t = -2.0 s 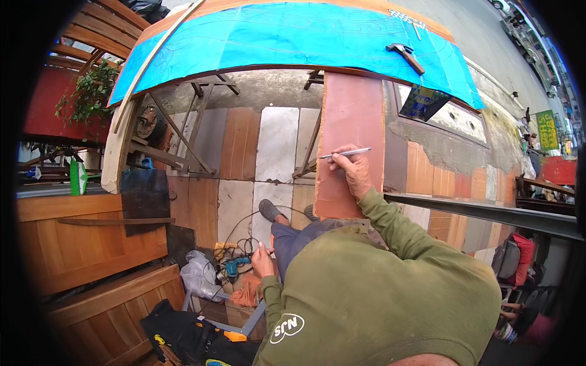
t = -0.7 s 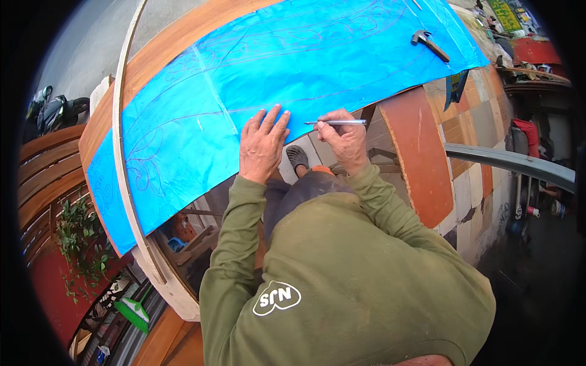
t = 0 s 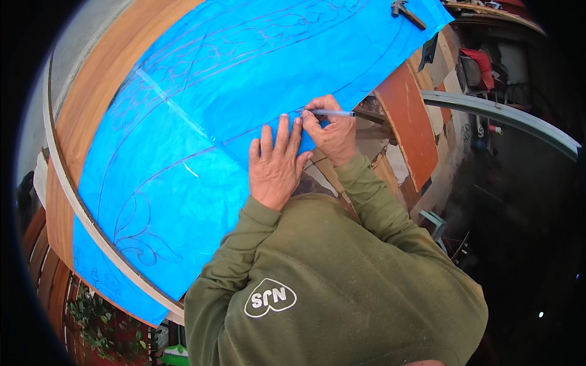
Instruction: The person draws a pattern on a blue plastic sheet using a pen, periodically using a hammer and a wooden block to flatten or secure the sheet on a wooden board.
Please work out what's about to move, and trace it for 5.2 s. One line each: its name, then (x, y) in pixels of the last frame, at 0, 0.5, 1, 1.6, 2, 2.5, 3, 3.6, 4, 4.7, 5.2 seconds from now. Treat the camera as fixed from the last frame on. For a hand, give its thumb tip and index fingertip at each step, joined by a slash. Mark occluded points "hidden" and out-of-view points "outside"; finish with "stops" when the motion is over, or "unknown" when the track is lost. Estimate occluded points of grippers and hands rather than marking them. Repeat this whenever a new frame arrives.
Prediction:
clear ballpoint pen: (327, 113) (334, 111) (349, 110) (370, 137) (347, 141) (385, 164) (393, 222) (419, 213) (426, 187) (457, 145) (484, 134)
left hand: (310, 153)/(297, 121) (310, 154)/(299, 122) (310, 154)/(298, 122) (293, 164)/(295, 129) (290, 160)/(287, 146) (293, 157)/(291, 137) (374, 69)/(376, 46) (341, 44)/(335, 26) (340, 40)/(327, 26) (399, 85)/(390, 72) (481, 139)/(481, 132)
right hand: (303, 112)/(309, 108) (313, 110)/(317, 107) (327, 106)/(328, 103) (359, 128)/(358, 123) (334, 135)/(332, 131) (382, 157)/(378, 148) (396, 212)/(391, 205) (422, 207)/(418, 203) (428, 181)/(423, 178) (457, 141)/(454, 139) (485, 134)/(481, 135)

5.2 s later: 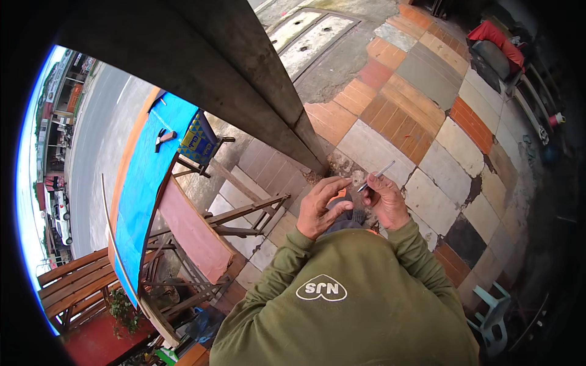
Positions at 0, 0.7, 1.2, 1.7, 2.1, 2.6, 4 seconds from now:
clear ballpoint pen: (376, 177) (399, 71) (371, 24) (356, 17) (334, 18) (304, 17) (232, 23)
left hand: (346, 196)/(343, 180) (390, 84)/(390, 76) (364, 34)/(360, 29) (346, 25)/(342, 23) (318, 27)/(314, 27) (286, 28)/(284, 28) (217, 33)/(218, 27)
right hand: (374, 175)/(368, 183) (399, 71)/(394, 81) (370, 23)/(365, 28) (354, 16)/(346, 19) (347, 11)/(340, 14) (324, 6)/(318, 8) (245, 16)/(238, 19)

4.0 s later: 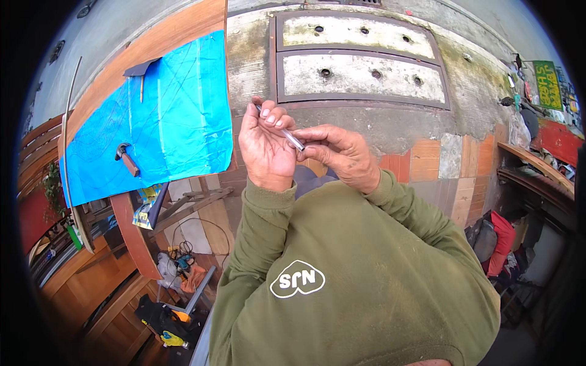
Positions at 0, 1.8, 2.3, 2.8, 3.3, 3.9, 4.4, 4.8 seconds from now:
clear ballpoint pen: (280, 128) (208, 87) (198, 92) (195, 84) (226, 41) (192, 27) (164, 66) (168, 55)
left hand: (248, 103)/(257, 97) (180, 73)/(185, 67) (170, 79)/(174, 74) (172, 85)/(182, 74) (188, 59)/(200, 56) (159, 103)/(151, 102) (151, 89)/(146, 87) (146, 90)/(139, 89)
right hand: (309, 152)/(296, 136) (238, 110)/(228, 97) (222, 110)/(216, 101) (217, 113)/(214, 93) (218, 41)/(215, 42) (183, 36)/(181, 33) (162, 77)/(152, 71) (164, 65)/(155, 56)

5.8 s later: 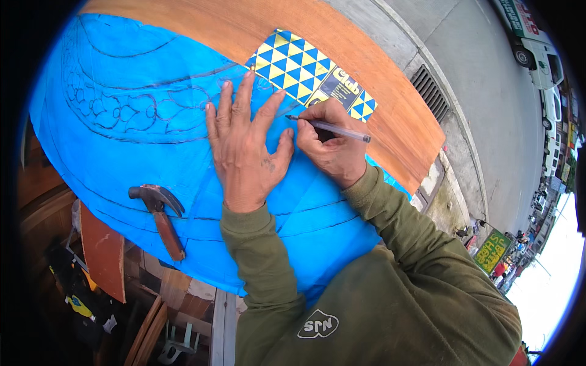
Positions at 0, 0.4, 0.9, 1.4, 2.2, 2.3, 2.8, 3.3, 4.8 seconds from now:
clear ballpoint pen: (330, 127) (329, 127) (333, 129) (331, 132) (335, 129) (338, 126) (374, 123) (373, 121) (356, 172)
carbon paper with blue and yellow triangle print: (309, 75) (309, 75) (309, 75) (309, 75) (309, 75) (309, 75) (307, 79) (310, 80) (302, 119)
left hand: (282, 130)/(283, 94) (282, 132)/(282, 96) (281, 134)/(285, 95) (281, 134)/(284, 95) (280, 133)/(282, 93) (281, 132)/(281, 93) (248, 112)/(237, 77) (262, 102)/(259, 72) (245, 108)/(244, 100)
right hand: (302, 122)/(305, 118) (299, 123)/(304, 118) (303, 122)/(308, 117) (304, 121)/(307, 116) (308, 119)/(313, 115) (308, 117)/(313, 113) (344, 126)/(363, 94) (345, 131)/(353, 100) (343, 184)/(337, 165)

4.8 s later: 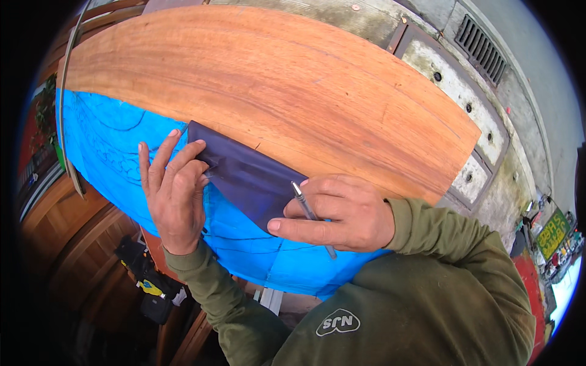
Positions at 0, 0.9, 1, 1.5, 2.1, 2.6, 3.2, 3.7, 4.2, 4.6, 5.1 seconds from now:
clear ballpoint pen: (313, 220) (495, 208) (495, 193) (478, 163) (296, 163) (317, 125) (335, 95) (332, 102) (338, 96) (337, 98) (311, 90)
claw hammer with wooden handle: (194, 237) (194, 237) (194, 237) (194, 237) (191, 215) (161, 212) (163, 210) (164, 212) (148, 164) (130, 154) (130, 152)
yellow pencil: (223, 134) (223, 134) (223, 134) (223, 134) (223, 134) (223, 134) (151, 160) (101, 184) (101, 184) hidden hidden
carbon paper with blue and yellow triangle print: (249, 176) (261, 209) (261, 209) (261, 209) (228, 183) (234, 147) (252, 119) (244, 134) (246, 127) (252, 126) (241, 128)
left hand: (208, 169)/(201, 167) (382, 169)/(353, 133) (382, 205)/(366, 181) (329, 264)/(308, 261) (197, 214)/(183, 217) (170, 194)/(158, 198) (176, 149)/(172, 151) (144, 181)/(132, 184) (155, 171)/(141, 169) (138, 149)/(119, 154) (254, 268)/(261, 254)
right hand: (306, 227)/(274, 227) (502, 212)/(497, 156) (492, 186)/(484, 151) (461, 160)/(452, 135) (303, 168)/(259, 170) (308, 145)/(277, 122) (322, 108)/(303, 75) (310, 122)/(297, 83) (315, 117)/(303, 78) (308, 115)/(299, 75) (289, 125)/(276, 75)

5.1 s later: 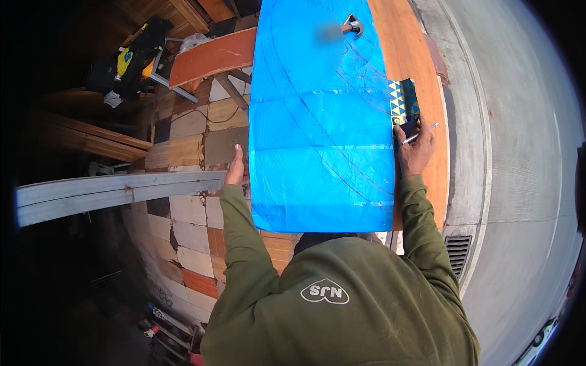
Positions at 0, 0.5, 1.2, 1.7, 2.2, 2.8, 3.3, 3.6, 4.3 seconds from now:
clear ballpoint pen: (420, 134) (426, 138) (440, 136) (437, 140) (440, 141) (382, 164) (407, 165) (410, 154) (414, 138)
carbon paper with blue and yellow triangle print: (404, 105) (410, 110) (390, 107) (392, 109) (397, 111) (382, 114) stops
left hand: (238, 144)/(243, 149) (259, 147)/(275, 142) (257, 131)/(260, 129) (254, 145)/(245, 132) (247, 139)/(240, 135) (251, 151)/(252, 142) (249, 153)/(248, 148) (249, 153)/(248, 148) (247, 156)/(246, 153)
right hand: (397, 129)/(421, 116) (420, 130)/(433, 116) (430, 132)/(443, 119) (428, 136)/(440, 120) (430, 136)/(443, 123) (368, 161)/(377, 143) (390, 163)/(407, 150) (387, 154)/(404, 141) (402, 136)/(411, 124)

